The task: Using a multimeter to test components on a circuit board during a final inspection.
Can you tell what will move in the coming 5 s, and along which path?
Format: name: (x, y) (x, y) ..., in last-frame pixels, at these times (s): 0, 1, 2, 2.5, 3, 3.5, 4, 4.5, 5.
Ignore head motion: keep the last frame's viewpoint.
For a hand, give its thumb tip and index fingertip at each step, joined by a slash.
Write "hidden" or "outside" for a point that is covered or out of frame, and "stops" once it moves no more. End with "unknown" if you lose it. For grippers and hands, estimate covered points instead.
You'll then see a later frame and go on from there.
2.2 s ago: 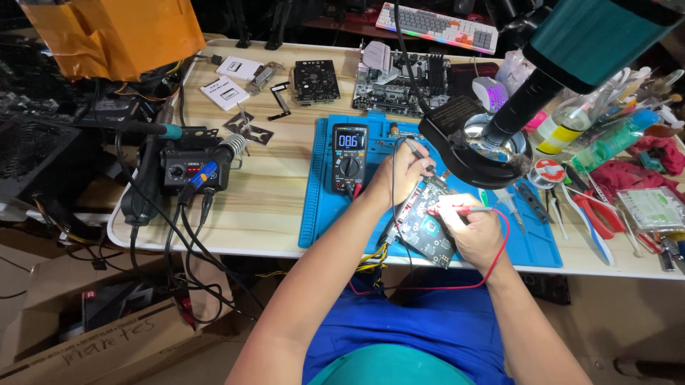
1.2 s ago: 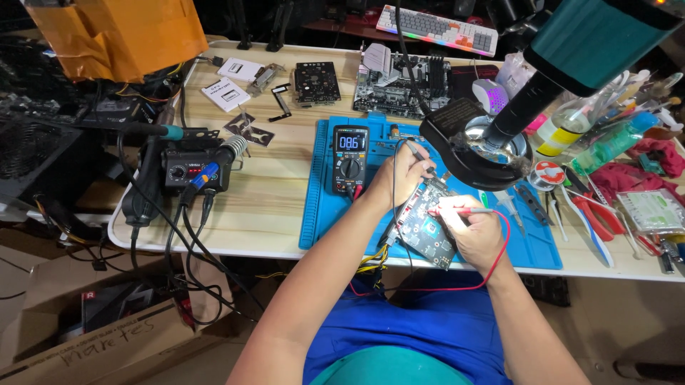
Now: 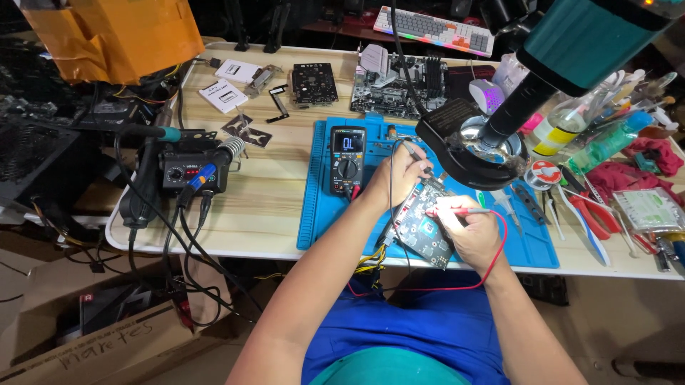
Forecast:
red multimeter probe: (460, 211) (461, 211) (461, 211) (461, 211) (461, 211) (461, 210) (463, 211) (491, 207) (507, 205)
black multimeter probe: (417, 158) (417, 158) (418, 158) (417, 158) (417, 157) (418, 158) (419, 158) (418, 153) (432, 172)
left hand: (424, 162)/(425, 158) (424, 163)/(424, 158) (425, 162)/(425, 158) (424, 163)/(425, 158) (425, 162)/(425, 158) (424, 163)/(425, 158) (427, 165)/(428, 159) (431, 160)/(430, 156) (448, 181)/(442, 178)
right hand: (435, 210)/(438, 213) (434, 210)/(438, 212) (435, 209)/(438, 212) (435, 210)/(438, 211) (434, 210)/(438, 211) (436, 209)/(438, 211) (439, 207)/(443, 207) (472, 198)/(473, 193) (495, 193)/(489, 186)

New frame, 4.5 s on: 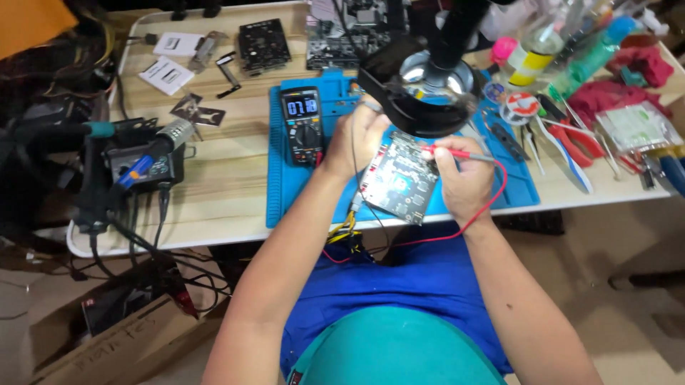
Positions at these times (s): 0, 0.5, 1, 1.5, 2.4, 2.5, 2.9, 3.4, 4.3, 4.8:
red multimeter probe: (458, 154) (471, 150) (469, 153) (469, 154) (487, 170) (489, 169) hidden hidden (460, 161) (459, 161)
black multimeter probe: (374, 108) (382, 128) (286, 267) (240, 167) (248, 172) (251, 169) (252, 169) (254, 171) (247, 165) (257, 160)
graphics card circuit board with power cable: (400, 179) (405, 179) (403, 178) (408, 176) (415, 188) (416, 187) (418, 196) (416, 198) (405, 179) (405, 178)
left hand: (389, 113)/(387, 109) (400, 135)/(395, 133) (303, 264)/(300, 260) (252, 159)/(256, 154) (262, 168)/(263, 152) (263, 167)/(264, 151) (263, 165)/(267, 153) (265, 170)/(267, 157) (255, 168)/(253, 151) (255, 158)/(259, 150)
right hand: (437, 148)/(438, 142) (456, 139)/(450, 132) (449, 146)/(446, 137) (452, 149)/(449, 139) (451, 152)/(438, 163) (449, 150)/(437, 164) (456, 160)/(444, 171) (454, 163)/(446, 166) (440, 156)/(436, 146) (438, 159)/(432, 155)

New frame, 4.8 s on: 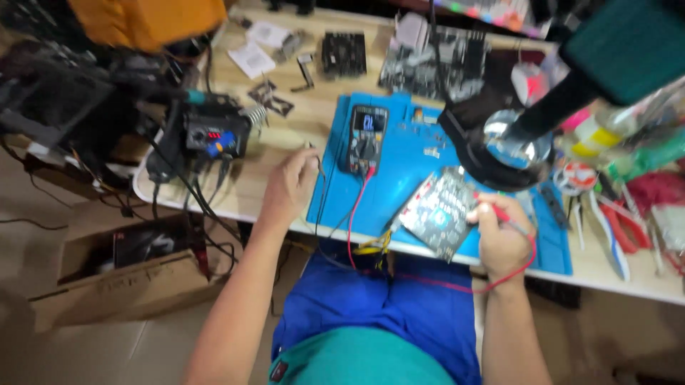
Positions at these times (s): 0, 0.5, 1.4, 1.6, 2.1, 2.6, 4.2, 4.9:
left hand: (315, 159)/(318, 152) (316, 175)/(322, 158) (312, 166)/(311, 153) (311, 167)/(312, 155) (311, 165)/(312, 155) (311, 166)/(313, 156) outside/(499, 374) (299, 179)/(322, 158)
right hand: (481, 206)/(476, 201) (492, 204)/(494, 195) (496, 207)/(498, 200) (498, 207)/(500, 200) (497, 205)/(499, 198) (497, 204)/(498, 197) (494, 208)/(494, 195) (484, 207)/(485, 195)

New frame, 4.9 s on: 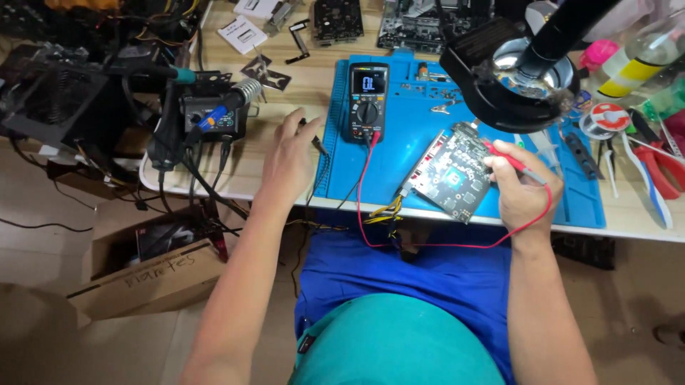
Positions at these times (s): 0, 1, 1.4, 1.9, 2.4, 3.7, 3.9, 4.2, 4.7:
red multimeter probe: (514, 163) (495, 173) (494, 172) (493, 169) (499, 169) (495, 171) (490, 172) (496, 166) (501, 162)
black multimeter probe: (312, 138) (411, 145) (409, 143) (417, 145) (417, 145) (414, 151) (412, 153) stops
left hand: (299, 150)/(321, 126) (421, 146)/(429, 139) (426, 150)/(424, 135) (433, 152)/(435, 145) (432, 150)/(434, 145) (429, 156)/(432, 150) (430, 160)/(431, 155) stops
right hand: (497, 158)/(497, 144) (468, 166)/(473, 161) (471, 164)/(473, 162) (472, 162)/(472, 158) (475, 161)/(476, 157) (471, 166)/(470, 159) (467, 170)/(469, 164) (479, 161)/(476, 152) (485, 159)/(482, 143)

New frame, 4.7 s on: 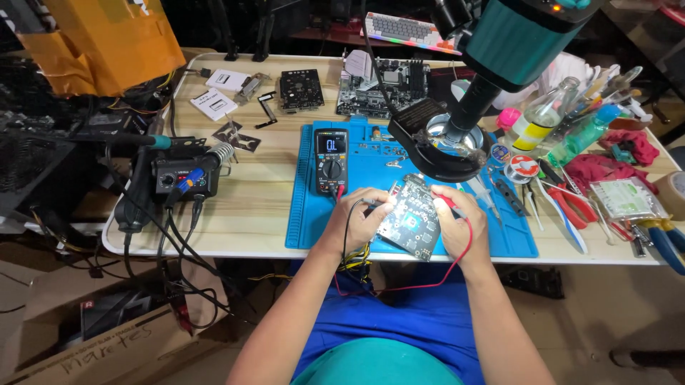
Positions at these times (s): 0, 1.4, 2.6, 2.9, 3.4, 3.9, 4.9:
black multimeter probe: (372, 203) (374, 204) (387, 195) (383, 198) (390, 201) (393, 205) (388, 201)
right hand: (437, 202)/(432, 188) (418, 212)/(422, 208) stops

